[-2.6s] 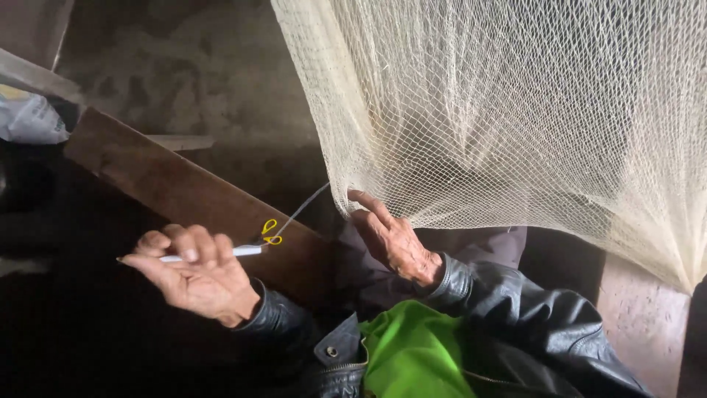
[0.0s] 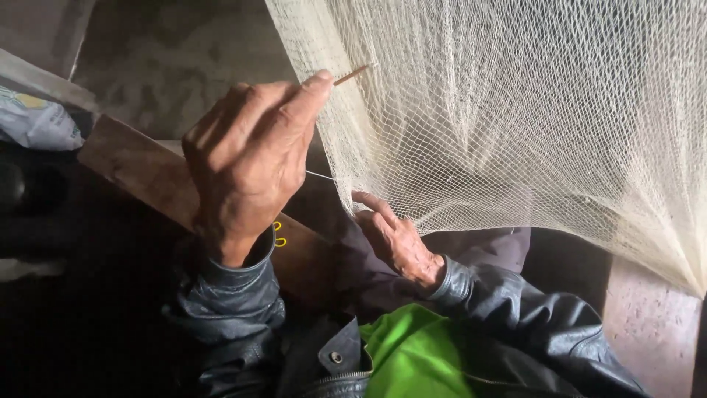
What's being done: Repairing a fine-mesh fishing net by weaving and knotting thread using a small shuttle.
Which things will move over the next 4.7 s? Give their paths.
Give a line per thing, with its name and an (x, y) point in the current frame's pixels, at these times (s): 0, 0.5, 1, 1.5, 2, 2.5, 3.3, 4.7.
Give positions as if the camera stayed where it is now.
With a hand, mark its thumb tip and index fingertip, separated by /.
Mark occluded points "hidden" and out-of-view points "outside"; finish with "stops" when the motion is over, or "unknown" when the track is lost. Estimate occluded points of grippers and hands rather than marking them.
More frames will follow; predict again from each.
small netting shuttle with white thread: (335, 82) (331, 86) (340, 94) (293, 78) (260, 117) (256, 127) (239, 142) (243, 150)
cream fine-mesh fishing net: (497, 119) (494, 121) (495, 122) (496, 119) (470, 117) (467, 110) (468, 107) (480, 110)
left hand: (322, 94)/(320, 79) (321, 96)/(316, 81) (320, 95)/(328, 82) (311, 91)/(299, 78) (291, 112)/(286, 124) (295, 124)/(288, 137) (273, 139)/(279, 142) (277, 145)/(281, 140)
right hand: (368, 225)/(352, 214) (369, 226)/(352, 218) (374, 226)/(356, 207) (368, 231)/(358, 223) (362, 228)/(358, 220) (433, 165)/(434, 160) (521, 85)/(529, 87) (519, 71)/(555, 88)

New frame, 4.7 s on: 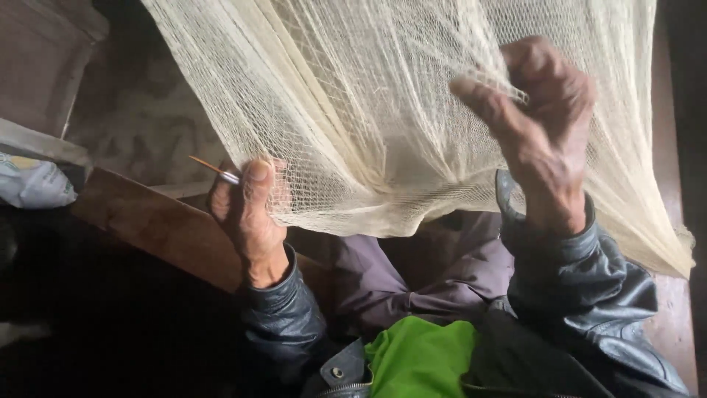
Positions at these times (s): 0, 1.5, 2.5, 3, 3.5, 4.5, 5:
small netting shuttle with white thread: (230, 177) (218, 201) (217, 202) (216, 197) (213, 198) (204, 204) (204, 201)
cream fine-mesh fishing net: (436, 119) (419, 125) stops
left hand: (261, 170)/(264, 165) (246, 192)/(255, 188) (244, 193)/(258, 191) (243, 187)/(254, 199) (249, 192)/(250, 202) (242, 189)/(230, 171) (238, 177)/(232, 186)
right hand: (463, 83)/(496, 94) (390, 177)/(397, 162) (329, 180)/(343, 135) (332, 190)/(342, 153) (376, 183)/(381, 153) (358, 182)/(359, 159) (374, 170)/(373, 145)

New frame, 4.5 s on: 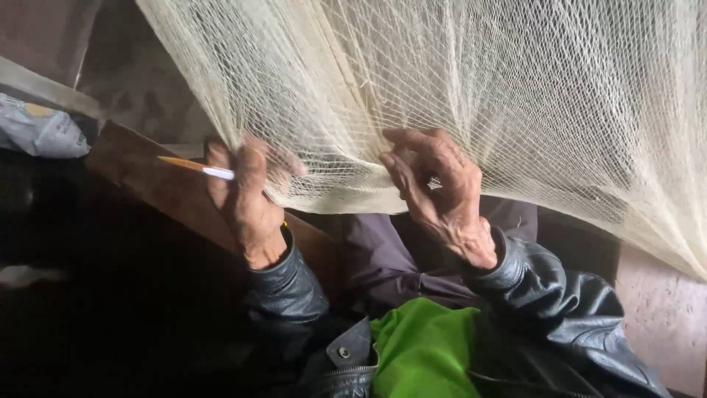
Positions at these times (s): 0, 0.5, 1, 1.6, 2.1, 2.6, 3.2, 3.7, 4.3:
small netting shuttle with white thread: (219, 172) (219, 170) (228, 175) (232, 178) (236, 175) (240, 174) (360, 108) (362, 96) (365, 101)
cream fine-mesh fishing net: (455, 106) (456, 104) (462, 102) (467, 104) (470, 110) (483, 109) (512, 108) stops
left hand: (259, 159)/(247, 139) (257, 147)/(250, 155) (274, 147)/(267, 156) (271, 147)/(260, 160) (273, 144)/(264, 149) (266, 154)/(268, 134) (352, 118)/(351, 101) (352, 109)/(351, 88) (355, 113)/(353, 95)
right hand: (385, 162)/(389, 136) (403, 150)/(404, 122) (380, 166)/(386, 142) (370, 191)/(368, 188) (387, 206)/(376, 194) (382, 213)/(382, 206) (389, 212)/(386, 215) (392, 210)/(389, 216) (396, 207)/(389, 214)

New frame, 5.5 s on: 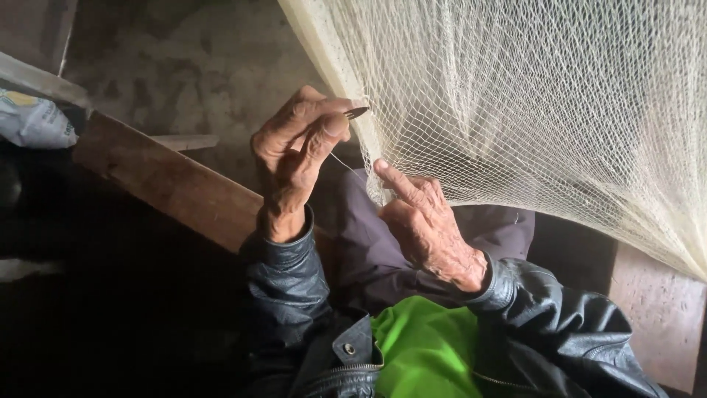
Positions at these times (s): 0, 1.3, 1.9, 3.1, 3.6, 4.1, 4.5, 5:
small netting shuttle with white thread: (346, 116) (351, 139) (329, 154) (360, 173) (361, 155) (390, 168) (394, 160) (406, 150)
cream fine-mesh fishing net: (506, 108) (514, 109) (507, 111) (521, 106) (528, 103) (547, 103) (558, 100) (564, 96)
left hand: (320, 165)/(339, 111) (321, 246)/(343, 123) (367, 144)/(367, 139) (361, 115)/(363, 108) (384, 114)/(379, 121) (412, 108)/(397, 99) (410, 123)/outside (414, 119)/(410, 82)
right hand: (393, 206)/(387, 213) (392, 208)/(386, 209) (485, 146)/(493, 146) (605, 73)/(612, 81) (616, 81)/(635, 94) (651, 91)/(677, 98) (650, 95)/(679, 97) (653, 96)/(699, 104)

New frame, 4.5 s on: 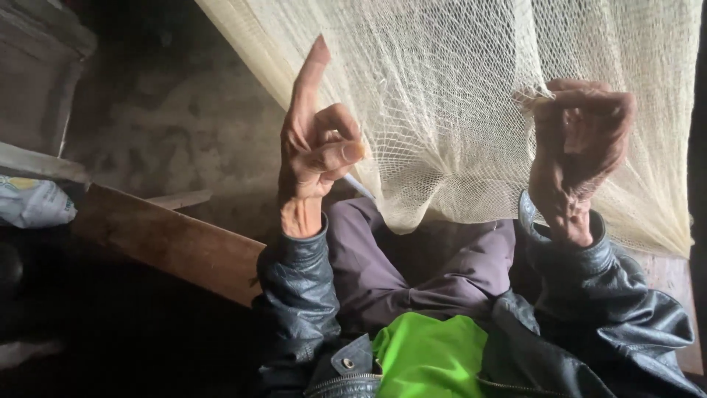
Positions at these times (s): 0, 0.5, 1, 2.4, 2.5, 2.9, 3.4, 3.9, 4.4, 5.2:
small netting shuttle with white thread: (351, 181) (358, 171) (336, 171) (302, 184) (302, 184) (299, 183) (296, 188) (305, 185) (288, 199) (282, 207)
cream fine-mesh fishing net: (475, 113) (477, 109) (471, 104) (464, 115) (463, 115) (463, 113) (464, 112) (462, 117) (445, 122) (425, 124)
left hand: (357, 148)/(320, 47) (361, 145)/(349, 116) (314, 127)/(302, 123) (270, 132)/(268, 134) (268, 131)/(266, 133) (265, 135)/(258, 135) (260, 142)/(255, 143) (275, 135)/(273, 140) (254, 151)/(253, 155) (247, 168)/(241, 172)
right hand: (552, 98)/(570, 97) (555, 99)/(582, 101) (563, 98)/(582, 99) (556, 96)/(582, 92) (556, 94)/(583, 89) (560, 94)/(578, 95) (563, 97)/(584, 95) (554, 93)/(565, 94) (470, 110)/(475, 110) (335, 179)/(337, 174)

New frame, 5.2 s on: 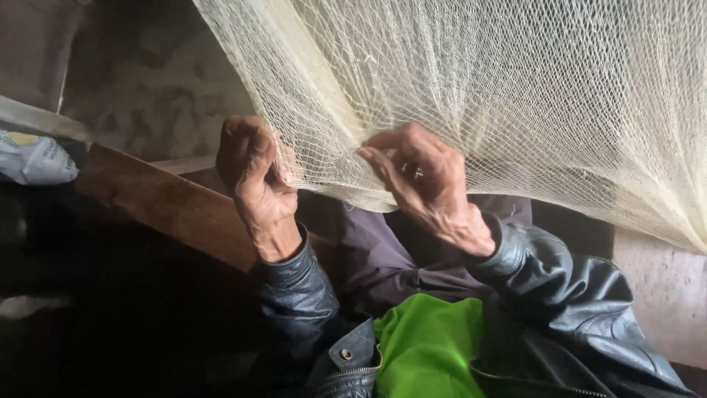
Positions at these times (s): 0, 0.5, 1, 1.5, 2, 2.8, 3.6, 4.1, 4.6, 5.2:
small netting shuttle with white thread: (304, 186) (308, 182) (315, 184) (326, 185) (317, 202) (262, 197) (261, 201) (255, 197) (254, 207) (271, 182)
cream fine-mesh fishing net: (470, 102) (472, 103) (479, 105) (480, 105) (478, 104) (467, 102) (460, 103) (457, 102) (457, 100) (455, 86)
left hand: (268, 140)/(262, 144) (266, 130)/(264, 140) (273, 125)/(274, 138) (305, 160)/(297, 149) (269, 168)/(263, 158) (274, 173)/(269, 167) (274, 175)/(269, 175) (266, 171)/(270, 186) (268, 187)/(273, 185) (291, 167)/(289, 164)
right hand: (363, 157)/(366, 152) (330, 220)/(338, 193) (327, 211)/(325, 196) (341, 205)/(336, 196) (385, 162)/(389, 144) (388, 154)/(418, 121) (409, 120)/(411, 116) (397, 144)/(404, 126) (388, 159)/(392, 150) (363, 164)/(366, 162)

